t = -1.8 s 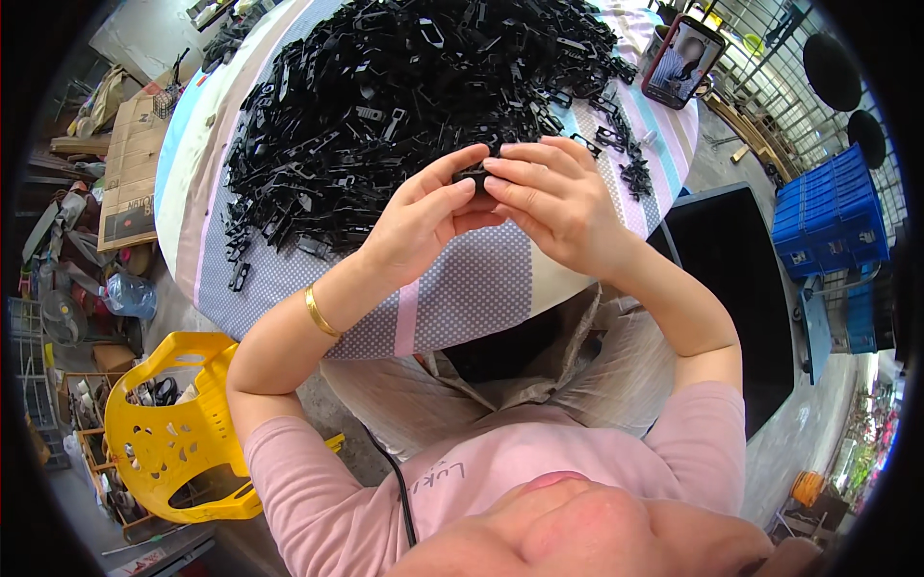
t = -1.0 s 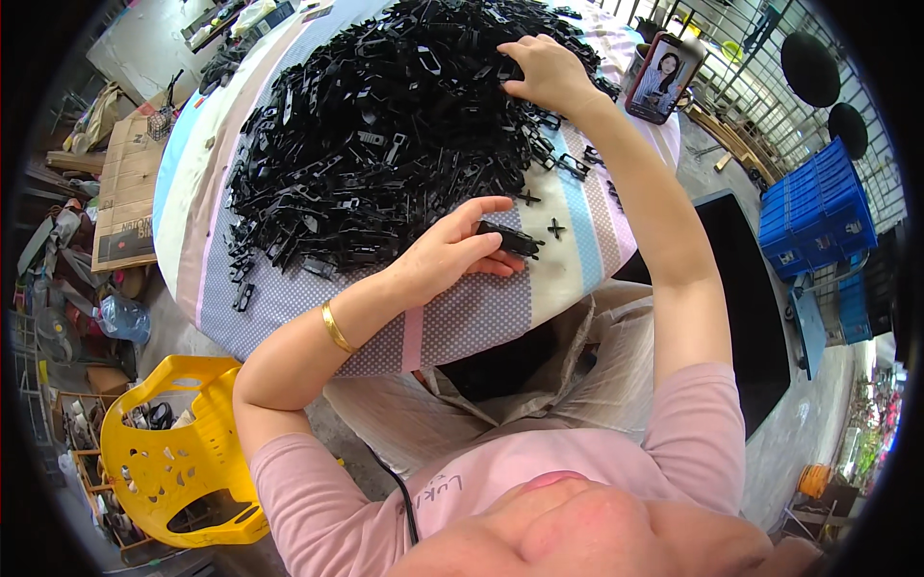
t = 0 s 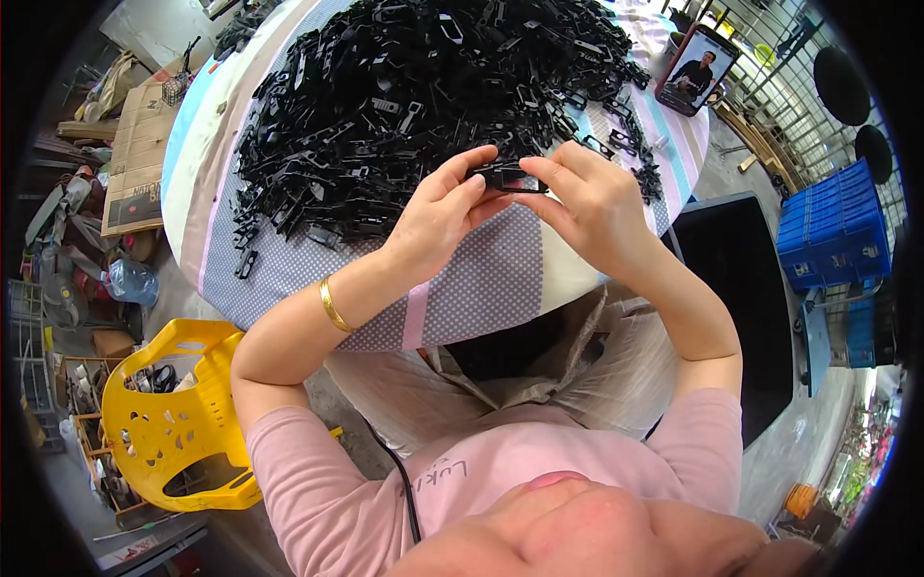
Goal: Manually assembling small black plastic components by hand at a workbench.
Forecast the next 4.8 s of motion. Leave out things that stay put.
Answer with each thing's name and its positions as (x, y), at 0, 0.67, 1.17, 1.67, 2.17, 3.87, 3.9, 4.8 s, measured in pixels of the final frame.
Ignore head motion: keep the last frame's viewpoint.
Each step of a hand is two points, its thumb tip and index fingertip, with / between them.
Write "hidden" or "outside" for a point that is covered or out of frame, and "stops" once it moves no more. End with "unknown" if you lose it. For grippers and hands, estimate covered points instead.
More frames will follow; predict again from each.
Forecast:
long black plastic buckle body: (504, 177) (501, 181) (561, 287) hidden hidden hidden hidden hidden
small black plastic clip: hidden hidden hidden (566, 151) (571, 150) (517, 192) (517, 191) hidden
left hand: (480, 175)/(494, 152) (497, 182)/(500, 149) (535, 301)/(569, 276) (419, 70)/(383, 45) (366, 91)/(346, 66) (499, 195)/(508, 172) (499, 194)/(507, 170) (508, 197)/(523, 173)
right hand: (531, 199)/(530, 165) (520, 204)/(512, 165) (584, 168)/(570, 148) (573, 164)/(568, 144) (579, 162)/(568, 143) (549, 220)/(538, 196) (549, 219)/(537, 195) (600, 104)/(592, 82)

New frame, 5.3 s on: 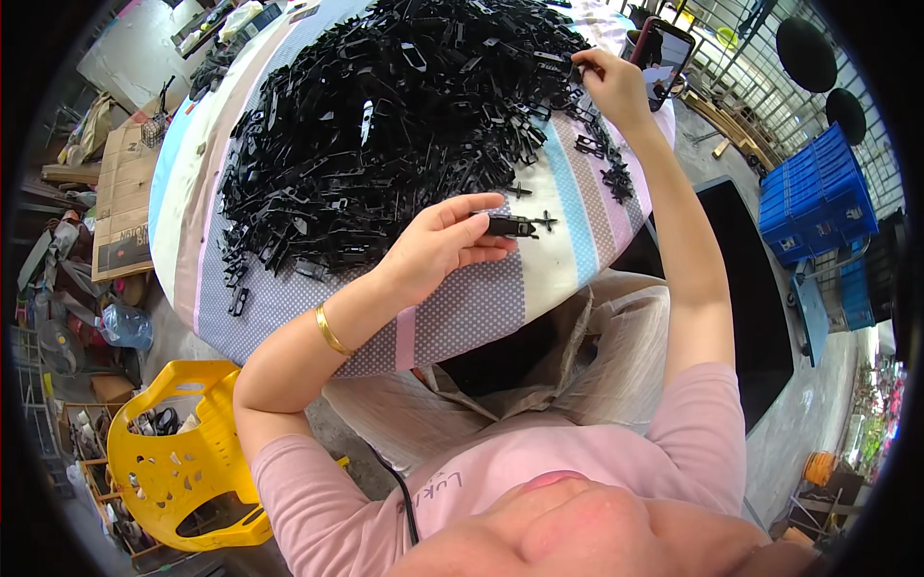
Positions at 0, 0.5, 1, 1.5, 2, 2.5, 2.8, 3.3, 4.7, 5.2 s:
long black plastic buckle body: (502, 226) (492, 194) (489, 198) (480, 187) (471, 192) (528, 239) hidden hidden hidden hidden
small black plastic clip: (580, 71) (518, 177) (529, 182) (502, 181) hidden hidden hidden hidden hidden hidden
long black plastic buckle body: hidden hidden hidden hidden hidden hidden hidden (399, 133) (471, 189) (487, 206)
small black plastic clip: hidden hidden hidden hidden hidden hidden hidden (533, 151) (488, 189) hidden
left hand: (486, 217)/(502, 201) (463, 191)/(484, 177) (470, 200)/(483, 183) (461, 193)/(467, 164) (470, 200)/(461, 163) (467, 173)/(467, 131) (370, 114)/(344, 87) (383, 138)/(387, 112) (473, 198)/(462, 163) (481, 205)/(484, 175)
right hand: (584, 73)/(575, 61) (528, 197)/(511, 173) (528, 200)/(523, 175) (509, 187)/(511, 185) (512, 191)/(509, 171) (553, 237)/(537, 218) (556, 298)/(545, 283) (547, 162)/(538, 149) (496, 206)/(506, 196) (541, 93)/(535, 89)

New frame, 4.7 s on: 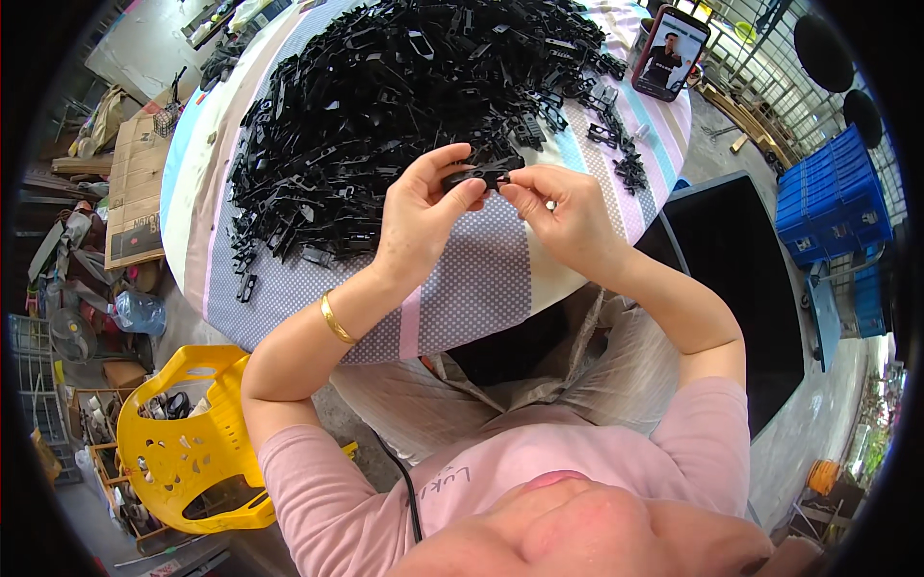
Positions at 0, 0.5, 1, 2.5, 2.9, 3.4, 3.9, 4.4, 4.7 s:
long black plastic buckle body: (478, 177) (494, 195) (489, 191) (491, 189) (553, 327) hidden hidden hidden hidden
small black plastic clip: hidden hidden (569, 55) (507, 182) hidden hidden hidden hidden hidden
small black plastic clip: hidden hidden hidden hidden hidden hidden (556, 131) (506, 189) (489, 182)
left hand: (480, 187)/(470, 151) (487, 193)/(491, 164) (475, 186)/(487, 171) (488, 196)/(490, 162) (362, 117)/(368, 89) (366, 116)/(369, 79) (469, 182)/(473, 163) (472, 164)/(491, 170) (465, 167)/(491, 173)
right hand: (503, 195)/(514, 185) (551, 81)/(545, 76) (564, 61)/(571, 54) (520, 206)/(507, 184) (569, 328)/(560, 314) (576, 117)/(569, 109) (571, 135)/(566, 125) (523, 198)/(514, 182) (515, 199)/(504, 188)

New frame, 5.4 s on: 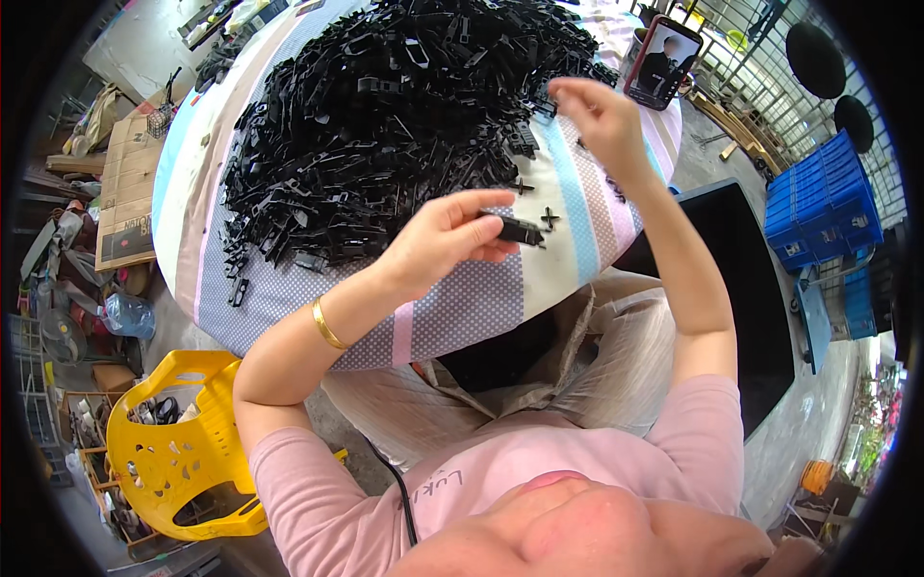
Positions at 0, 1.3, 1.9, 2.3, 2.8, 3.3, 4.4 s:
long black plastic buckle body: (511, 229) (483, 198) (482, 190) (550, 328) hidden hidden hidden
long black plastic buckle body: hidden hidden hidden hidden (475, 173) (498, 214) (493, 202)
small black plastic clip: (593, 144) (593, 144) (593, 144) (593, 144) (597, 146) (537, 161) (507, 198)
left hand: (496, 219)/(509, 199) (466, 189)/(480, 175) (477, 194)/(477, 155) (314, 134)/(335, 111) (441, 181)/(463, 161) (490, 250)/(497, 209) (490, 209)/(484, 189)
right hand: (562, 102)/(553, 87) (511, 210)/(490, 187) (515, 204)/(498, 180) (563, 337)/(546, 322) (595, 152)/(593, 138) (545, 166)/(538, 158) (516, 210)/(510, 188)

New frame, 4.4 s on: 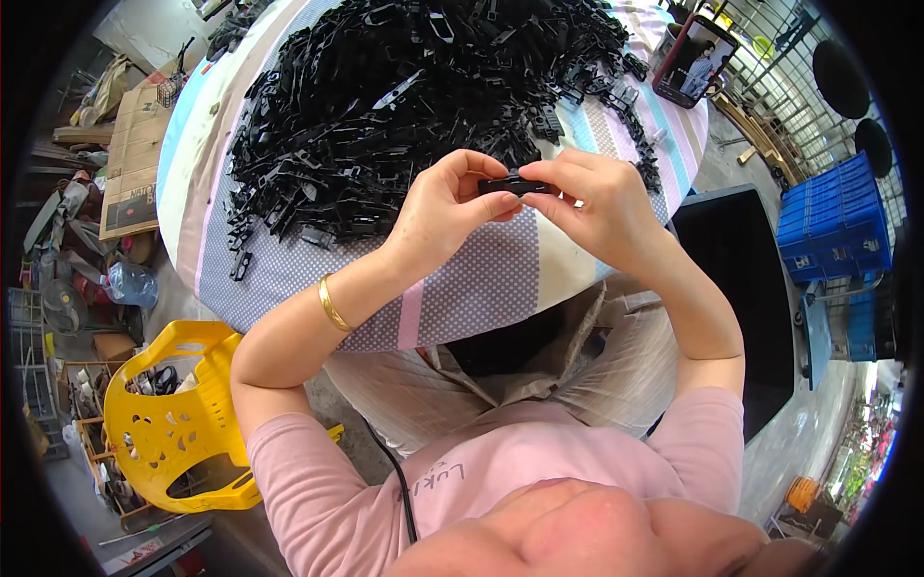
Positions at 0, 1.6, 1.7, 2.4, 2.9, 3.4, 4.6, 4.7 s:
long black plastic buckle body: (513, 186) (506, 165) (508, 165) (492, 164) (501, 175) hidden hidden hidden
long black plastic buckle body: (394, 95) (394, 95) (394, 95) (394, 95) (394, 95) (396, 90) (510, 182) (509, 182)
left hand: (509, 194)/(503, 172) (484, 165)/(502, 148) (481, 163)/(499, 146) (483, 171)/(480, 138) (502, 188)/(507, 147) (396, 100)/(382, 81) (487, 168)/(507, 164) (487, 169)/(509, 164)
right hand: (537, 197)/(532, 173) (542, 145)/(548, 139) (540, 152)/(550, 145) (516, 169)/(529, 156) (528, 188)/(516, 164) (577, 320)/(565, 300) (536, 173)/(535, 164) (533, 176)/(533, 165)

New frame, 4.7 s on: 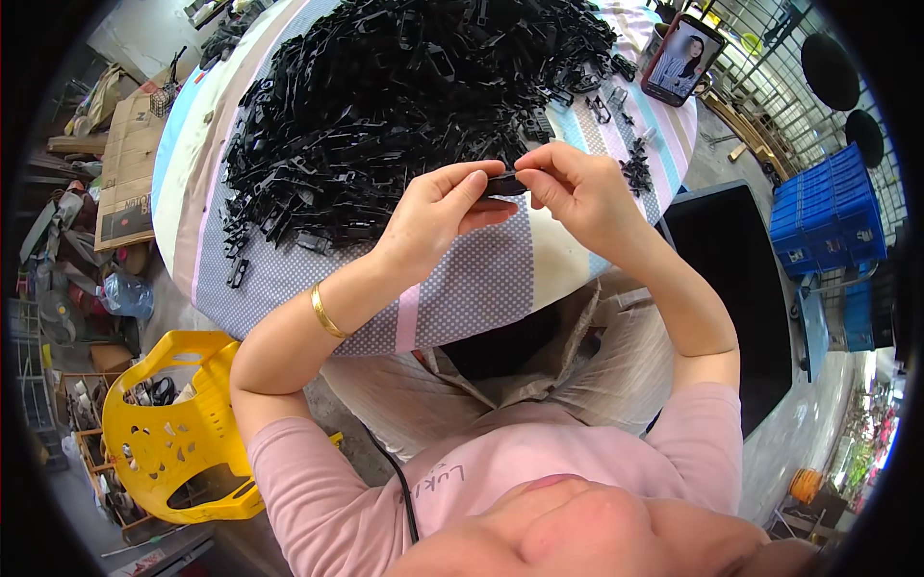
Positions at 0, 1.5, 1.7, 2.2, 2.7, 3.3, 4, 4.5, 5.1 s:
small black plastic clip: hidden (535, 145) (518, 180) hidden hidden hidden hidden hidden hidden
long black plastic buckle body: hidden hidden hidden hidden hidden hidden (474, 164) (488, 166) (497, 180)
small black plastic clip: hidden hidden hidden hidden hidden hidden (576, 117) (510, 162) (513, 177)
left hand: (479, 171)/(501, 167) (476, 175)/(493, 159) (481, 177)/(498, 160) (483, 178)/(481, 150) (500, 201)/(509, 157) (346, 119)/(348, 96) (466, 165)/(473, 147) (470, 166)/(483, 143) (493, 190)/(496, 155)
right hand: (524, 177)/(524, 167) (562, 139)/(551, 139) (536, 172)/(528, 163) (524, 186)/(536, 145) (527, 212)/(520, 187) (565, 276)/(554, 256) (576, 130)/(579, 115) (519, 173)/(522, 169) (527, 183)/(554, 177)

